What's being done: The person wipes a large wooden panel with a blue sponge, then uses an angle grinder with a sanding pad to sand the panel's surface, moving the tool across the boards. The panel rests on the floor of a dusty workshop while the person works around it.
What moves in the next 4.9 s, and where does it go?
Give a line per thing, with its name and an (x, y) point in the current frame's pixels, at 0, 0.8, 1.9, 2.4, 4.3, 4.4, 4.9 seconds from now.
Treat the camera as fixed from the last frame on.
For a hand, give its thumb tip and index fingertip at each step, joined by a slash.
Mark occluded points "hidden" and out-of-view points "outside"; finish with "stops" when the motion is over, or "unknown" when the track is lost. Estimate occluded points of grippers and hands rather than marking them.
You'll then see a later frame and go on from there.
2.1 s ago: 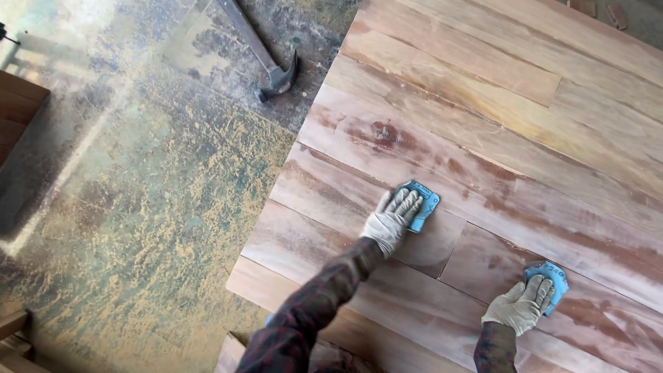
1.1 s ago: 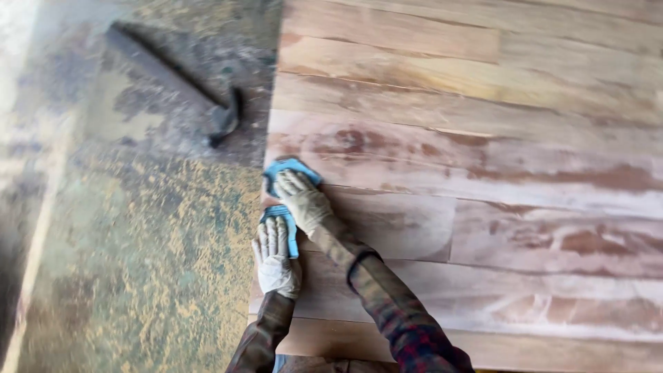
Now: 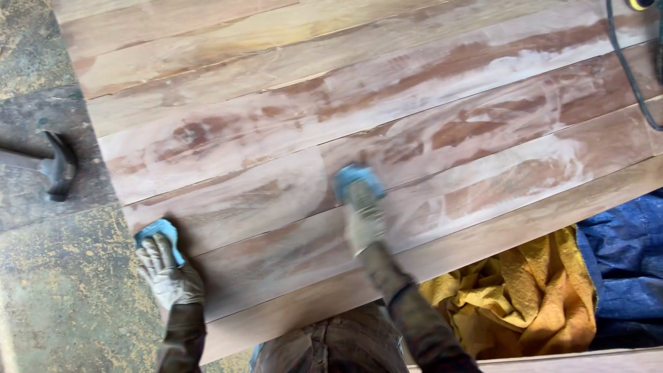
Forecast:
blue sponge pad: (160, 238) (318, 211) (456, 189) (492, 152) hidden hidden (577, 180)
blue sponge pad: (358, 183) (385, 209) (490, 174) (518, 150) hidden hidden hidden
teal angle grinder with sanding pad: (653, 26) (653, 26) (653, 26) (653, 26) (603, 27) (596, 31) (573, 128)
left hand: (177, 255)/(157, 234) (332, 227)/(317, 205) (449, 207)/(442, 183) (500, 151)/(495, 145) (615, 91)/(583, 63) (619, 94)/(587, 61) (606, 194)/(543, 140)
right hand: (385, 186)/(395, 188) (391, 213)/(382, 206) (491, 190)/(490, 174) (548, 153)/(538, 141) unknown

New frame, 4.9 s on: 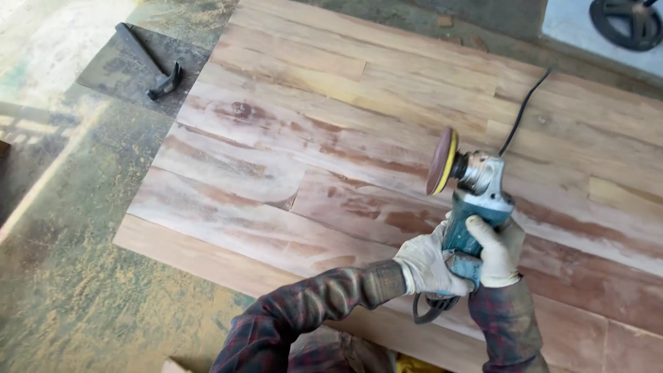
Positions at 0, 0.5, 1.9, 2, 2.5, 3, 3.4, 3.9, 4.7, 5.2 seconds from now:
blue sponge pad: (463, 269) (429, 270) (402, 275) (400, 276) (393, 282) (397, 279) (377, 264) (339, 257) (273, 233) (265, 228)
teal angle grinder with sanding pad: (473, 218) (438, 223) (434, 238) (433, 239) (426, 240) (434, 234) (388, 222) (359, 202) (293, 190) (282, 184)
left hand: (473, 290)/(460, 227) (436, 290)/(442, 247) (418, 240)/(424, 240) (419, 242)/(425, 239) (413, 242)/(417, 237) (419, 239)/(423, 236) (394, 232)/(398, 212) (364, 226)/(364, 210) (295, 204)/(303, 198) (286, 198)/(293, 193)
right hand: (469, 220)/(470, 202) (438, 225)/(434, 211) (422, 257)/(424, 241) (418, 259)/(423, 240) (394, 266)/(412, 233) (399, 261)/(421, 230) (394, 276)/(425, 224) (349, 252)/(359, 232) (281, 231)/(294, 220) (269, 222)/(282, 211)

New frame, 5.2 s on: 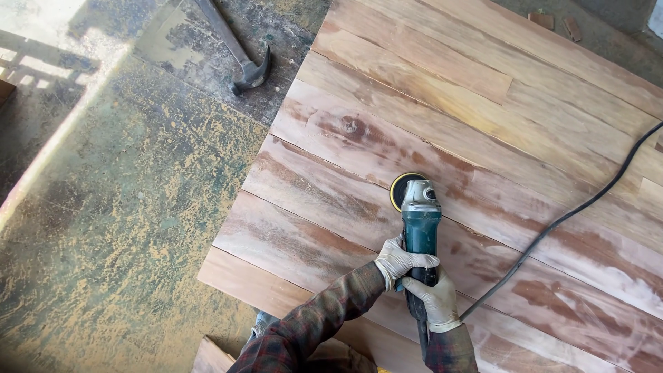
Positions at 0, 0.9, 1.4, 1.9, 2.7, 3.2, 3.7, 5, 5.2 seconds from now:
blue sponge pad: (400, 286) (383, 279) (370, 270) (357, 261) (331, 240) (311, 225) (325, 236) (407, 285) (400, 283)
teal angle grinder with sanding pad: (421, 234) (400, 226) (383, 217) (367, 206) (337, 185) (313, 171) (330, 180) (424, 233) (416, 229)
left hand: (435, 259)/(427, 242) (414, 250)/(408, 233) (399, 239)/(391, 223) (381, 227)/(374, 213) (351, 203)/(346, 192) (327, 185)/(322, 175) (344, 198)/(339, 186) (440, 258)/(431, 243) (432, 255)/(424, 239)
right hand: (405, 280)/(413, 262) (389, 272)/(396, 257) (376, 262)/(382, 247) (362, 253)/(369, 237) (340, 231)/(348, 213) (317, 214)/(325, 201) (332, 226)/(339, 212) (412, 277)/(418, 264) (406, 276)/(413, 263)

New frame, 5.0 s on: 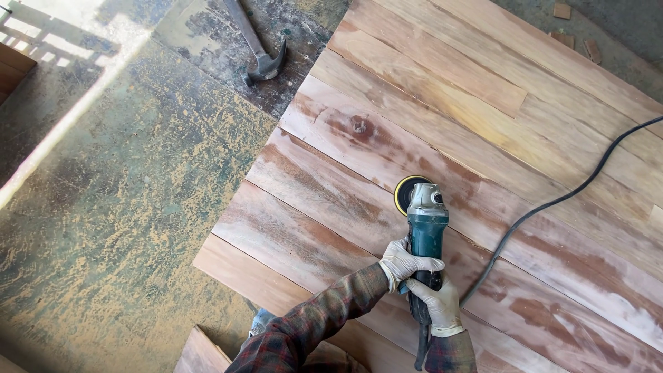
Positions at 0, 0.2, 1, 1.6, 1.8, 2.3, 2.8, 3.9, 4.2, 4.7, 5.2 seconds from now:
blue sponge pad: (404, 288) (398, 285) (371, 267) (344, 246) (334, 237) (314, 211) (333, 226) (405, 271) (384, 251) (340, 224) (314, 203)
teal angle grinder with sanding pad: (426, 237) (419, 233) (389, 214) (358, 192) (344, 182) (317, 156) (341, 173) (430, 220) (404, 200) (348, 169) (317, 148)
left hand: (440, 263)/(432, 249) (433, 260)/(426, 244) (401, 237)/(396, 222) (370, 213)/(366, 200) (357, 201)/(353, 190) (331, 172)/(328, 165) (354, 189)/(350, 180) (443, 247)/(434, 235) (416, 223)/(411, 211) (361, 187)/(356, 177) (331, 164)/(328, 156)
right hand: (410, 281)/(417, 268) (404, 278)/(412, 267) (377, 259)/(386, 249) (351, 237)/(360, 223) (341, 227)/(350, 214) (317, 201)/(329, 190) (339, 217)/(351, 206) (413, 263)/(420, 254) (392, 245)/(399, 236) (344, 214)/(355, 200) (318, 194)/(331, 184)

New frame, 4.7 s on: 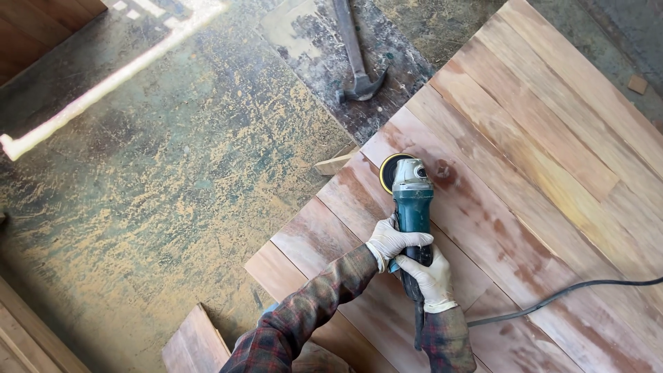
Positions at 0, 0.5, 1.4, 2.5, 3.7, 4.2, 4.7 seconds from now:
blue sponge pad: (394, 266) (373, 240) (374, 241) (405, 294) (445, 348) (417, 312) (379, 269)
teal angle grinder with sanding pad: (413, 211) (387, 182) (390, 184) (427, 239) (475, 297) (440, 258) (397, 214)
left hand: (428, 237)/(419, 221) (403, 207)/(397, 194) (403, 209)/(397, 196) (442, 269)/(434, 252) (492, 334)/(478, 313) (456, 289)/(446, 270) (413, 239)/(404, 225)
right hand: (400, 257)/(410, 243) (379, 230)/(390, 221) (379, 231)/(390, 218) (412, 285)/(421, 271) (451, 339)/(459, 327) (422, 301)/(432, 286) (385, 259)/(397, 247)

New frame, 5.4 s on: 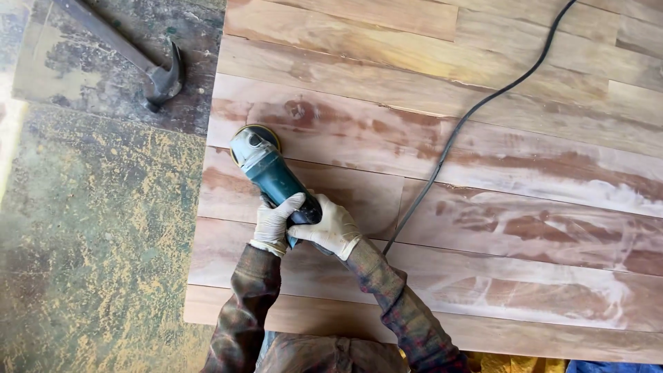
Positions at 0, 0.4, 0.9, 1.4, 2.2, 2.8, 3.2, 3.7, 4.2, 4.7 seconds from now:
blue sponge pad: (292, 239) (385, 249) (469, 251) (464, 253) (402, 232) (396, 227) (469, 249) (482, 254) (462, 254) (441, 250)
teal angle grinder with sanding pad: (273, 177) (373, 189) (456, 193) (448, 196) (381, 177) (373, 172) (460, 191) (470, 198) (448, 198) (425, 194)
left hand: (299, 197)/(293, 186) (398, 209)/(380, 193) (490, 212)/(468, 200) (482, 214)/(459, 202) (411, 191)/(394, 181) (404, 185)/(387, 175) (492, 212)/(471, 202) (503, 218)/(478, 203) (481, 217)/(459, 204) (458, 211)/(436, 197)
right hand: (292, 234)/(307, 195) (387, 243)/(391, 208) (470, 239)/(466, 219) (464, 242)/(459, 220) (402, 222)/(403, 202) (394, 218)/(396, 198) (468, 238)/(467, 217) (480, 243)/(475, 221) (461, 243)/(458, 220) (441, 240)/(440, 216)

